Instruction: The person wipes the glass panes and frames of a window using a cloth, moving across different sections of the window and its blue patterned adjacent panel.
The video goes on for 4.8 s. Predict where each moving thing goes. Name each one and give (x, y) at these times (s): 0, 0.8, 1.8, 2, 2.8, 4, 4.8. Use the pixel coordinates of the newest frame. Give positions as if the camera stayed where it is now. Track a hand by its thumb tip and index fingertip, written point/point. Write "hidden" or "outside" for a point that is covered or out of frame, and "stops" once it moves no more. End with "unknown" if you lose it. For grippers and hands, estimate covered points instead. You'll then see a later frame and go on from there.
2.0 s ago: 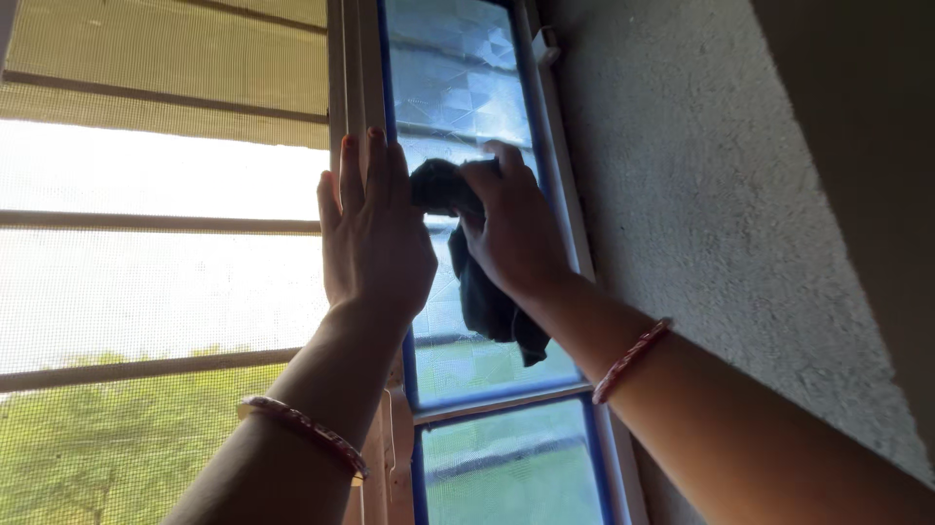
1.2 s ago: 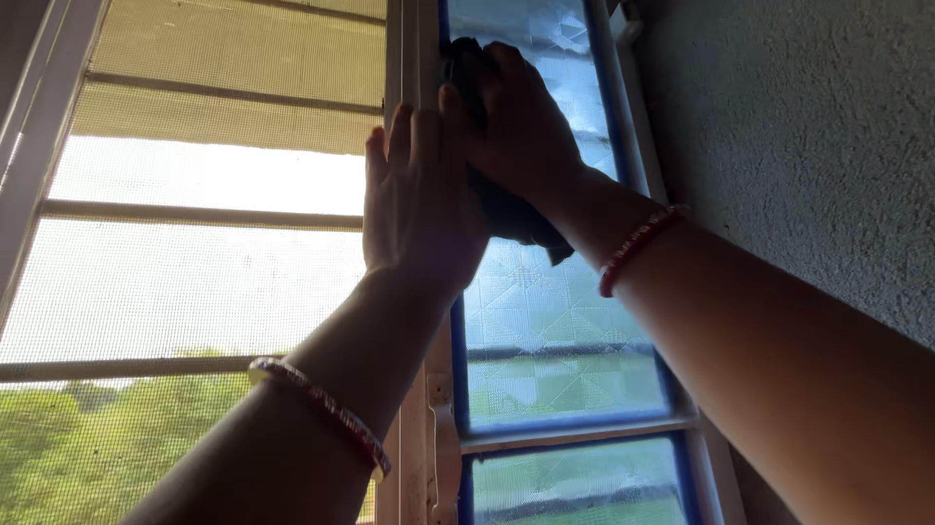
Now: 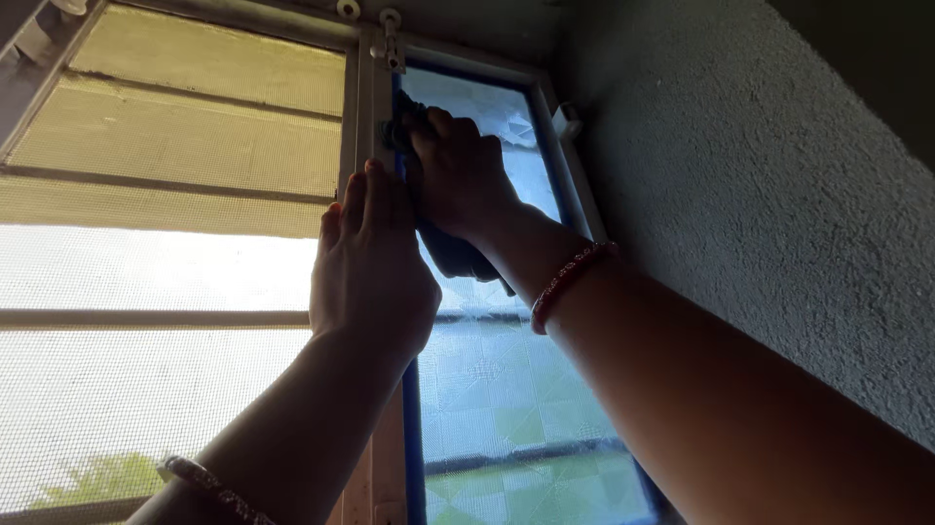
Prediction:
dark green cloth: (441, 201) (443, 155) (439, 122) (442, 115) (499, 115) (444, 220) (460, 292)
left hand: (404, 258)/(386, 177) (405, 188)/(380, 97) (411, 129)/(387, 61) (420, 134)/(393, 62) (418, 126)/(390, 66) (442, 189)/(406, 154) (457, 286)/(409, 245)
right hand: (407, 172)/(412, 132) (426, 126)/(422, 82) (406, 98)/(403, 58) (415, 93)/(413, 51) (480, 93)/(499, 62) (421, 223)/(419, 162) (436, 305)/(429, 242)

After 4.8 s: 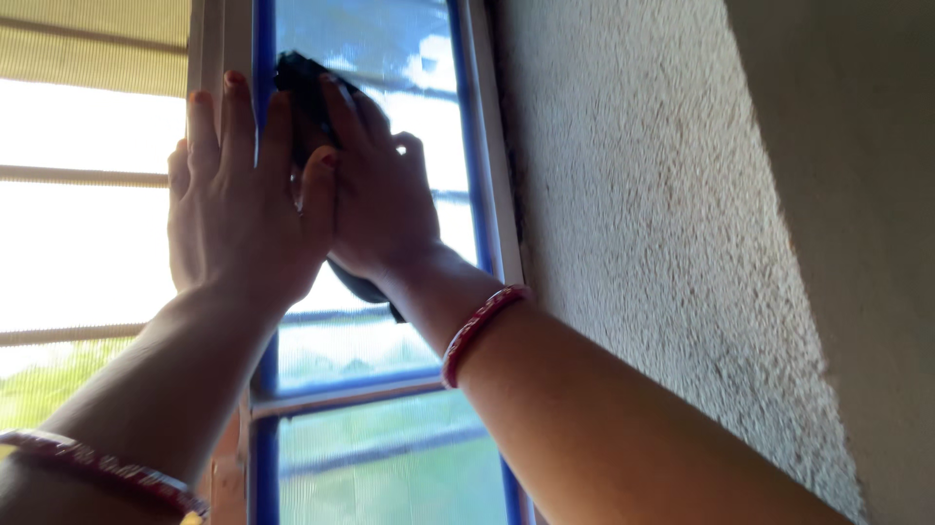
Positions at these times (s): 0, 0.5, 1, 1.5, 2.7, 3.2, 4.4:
dark green cloth: (333, 168) (415, 204) (390, 232) (335, 301) (262, 471) outside outside
left hand: (326, 161)/(267, 98) (351, 194)/(288, 117) (292, 244)/(267, 200) (264, 281)/(250, 244) (177, 507)/(141, 419) outside/(129, 487) outside
right hand: (302, 180)/(294, 97) (378, 192)/(394, 120) (351, 265)/(363, 191) (263, 344)/(268, 283) outside/(209, 493) outside outside

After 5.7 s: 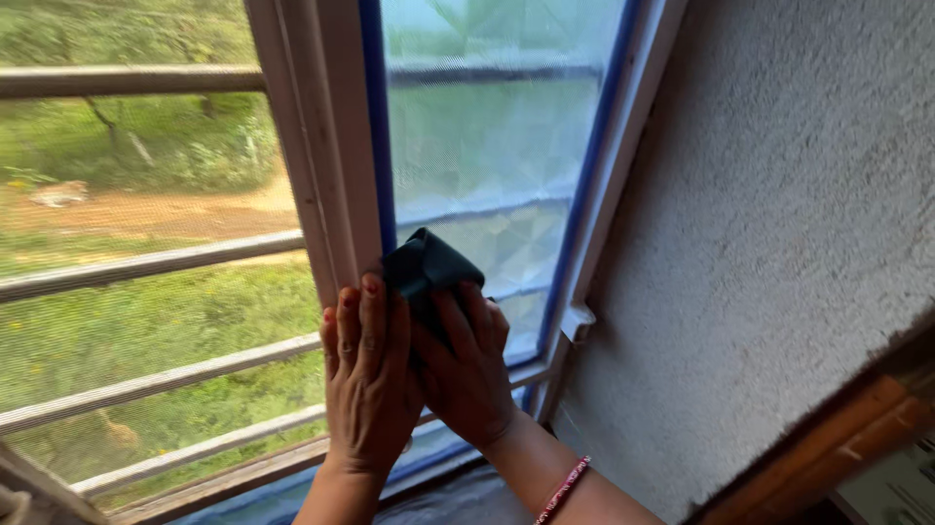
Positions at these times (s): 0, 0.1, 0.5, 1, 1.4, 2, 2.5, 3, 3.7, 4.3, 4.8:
dark green cloth: (435, 284) (433, 293) (441, 310) (441, 334) (438, 364) (465, 390) (539, 386) (519, 396) (507, 399) outside (514, 511)
left hand: (404, 345)/(396, 295) (408, 359)/(400, 308) (412, 372)/(411, 325) (414, 388)/(412, 340) (416, 415)/(412, 363) (432, 449)/(434, 382) (450, 461)/(449, 393) (438, 470)/(449, 400) (423, 475)/(428, 404) (414, 487)/(431, 422) (412, 492)/(433, 423)
right hand: (413, 353)/(408, 313) (414, 362)/(411, 322) (414, 380)/(417, 339) (423, 402)/(416, 366) (439, 425)/(427, 390) (485, 437)/(459, 405) (543, 425)/(527, 382) (518, 445)/(502, 398) (504, 445)/(491, 393) outside outside

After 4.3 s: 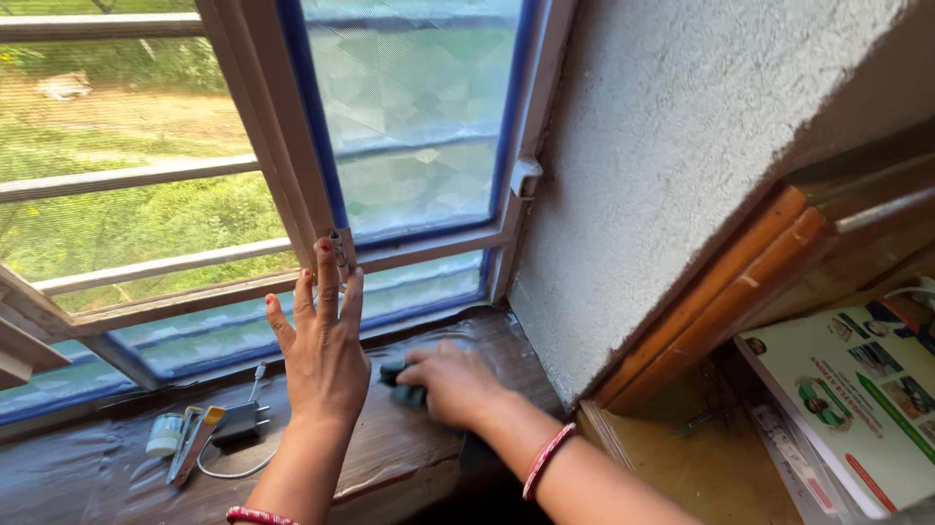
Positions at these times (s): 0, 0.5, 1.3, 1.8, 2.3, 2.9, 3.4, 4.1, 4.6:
dark green cloth: (416, 386) (451, 369) (411, 297) (325, 224) (318, 253) (249, 110) (299, 208) (274, 155) (269, 144)
left hand: (338, 331)/(356, 270) (336, 336)/(359, 273) (316, 303)/(320, 232) (285, 260)/(249, 194) (313, 315)/(286, 256) (257, 224)/(229, 161) (240, 218)/(211, 151) (288, 264)/(290, 246) (314, 267)/(312, 255)
right hand: (431, 392)/(397, 382) (435, 392)/(437, 382) (410, 279)/(362, 248) (345, 251)/(297, 210) (325, 280)/(285, 237) (274, 165)/(224, 92) (323, 227)/(280, 203) (289, 194)/(238, 162) (292, 169)/(235, 133)

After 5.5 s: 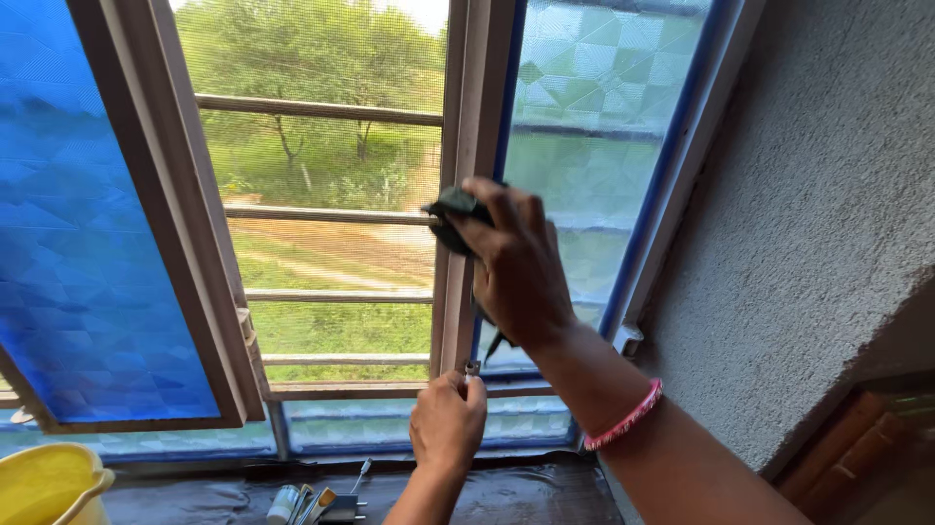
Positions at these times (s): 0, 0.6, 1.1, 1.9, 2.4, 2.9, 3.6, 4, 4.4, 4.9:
dark green cloth: (467, 226) (443, 72) (464, 70) (705, 174) outside outside outside (911, 202) (864, 254) outside
hinged window panel with blue patterned glass: (581, 182) (562, 176) (550, 196) (696, 299) (827, 283) (871, 253) (926, 274) outside stops
left hand: (474, 377)/(470, 393) (453, 279)/(473, 282) (457, 272)/(485, 289) (621, 358)/(613, 365) (782, 435)/(803, 393) (775, 374)/(836, 351) (778, 353)/(846, 334) (737, 309)/(789, 259) (711, 291)/(745, 225) (802, 224)/(870, 154)
right hand: (474, 248)/(445, 214) (449, 94)/(405, 26) (463, 97)/(429, 36) (726, 186)/(695, 131) outside outside outside outside/(906, 157) (870, 265)/(836, 231) outside

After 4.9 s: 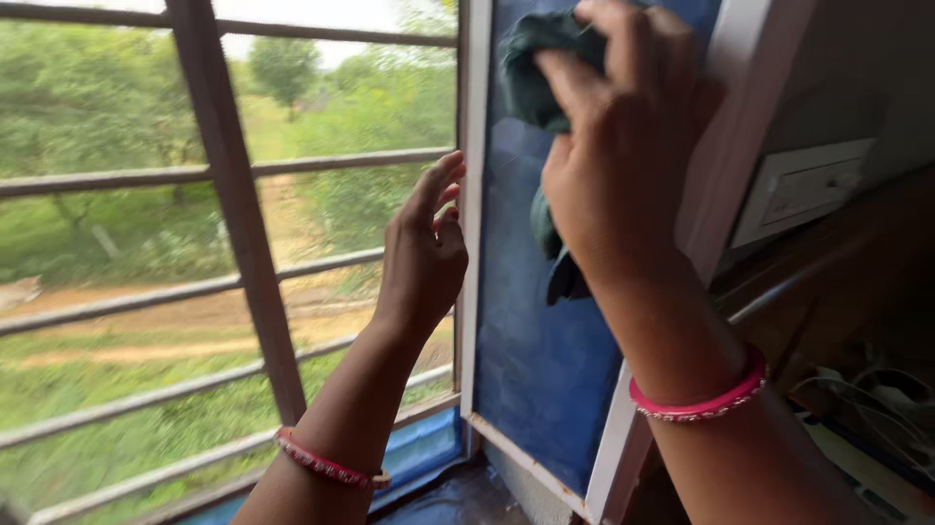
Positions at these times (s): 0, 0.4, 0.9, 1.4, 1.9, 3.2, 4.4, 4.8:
dark green cloth: (555, 109) (567, 118) (634, 43) outside outside outside (460, 41) (378, 14)
left hand: (440, 222)/(456, 157) (463, 193)/(478, 146) (535, 184)/(517, 125) (553, 63)/outside outside (524, 8)/outside (464, 102)/(445, 43) (306, 39)/outside
right hand: (576, 130)/(538, 82) (589, 115)/(554, 77) (644, 42)/outside outside outside outside (452, 57)/(437, 22) (380, 9)/outside

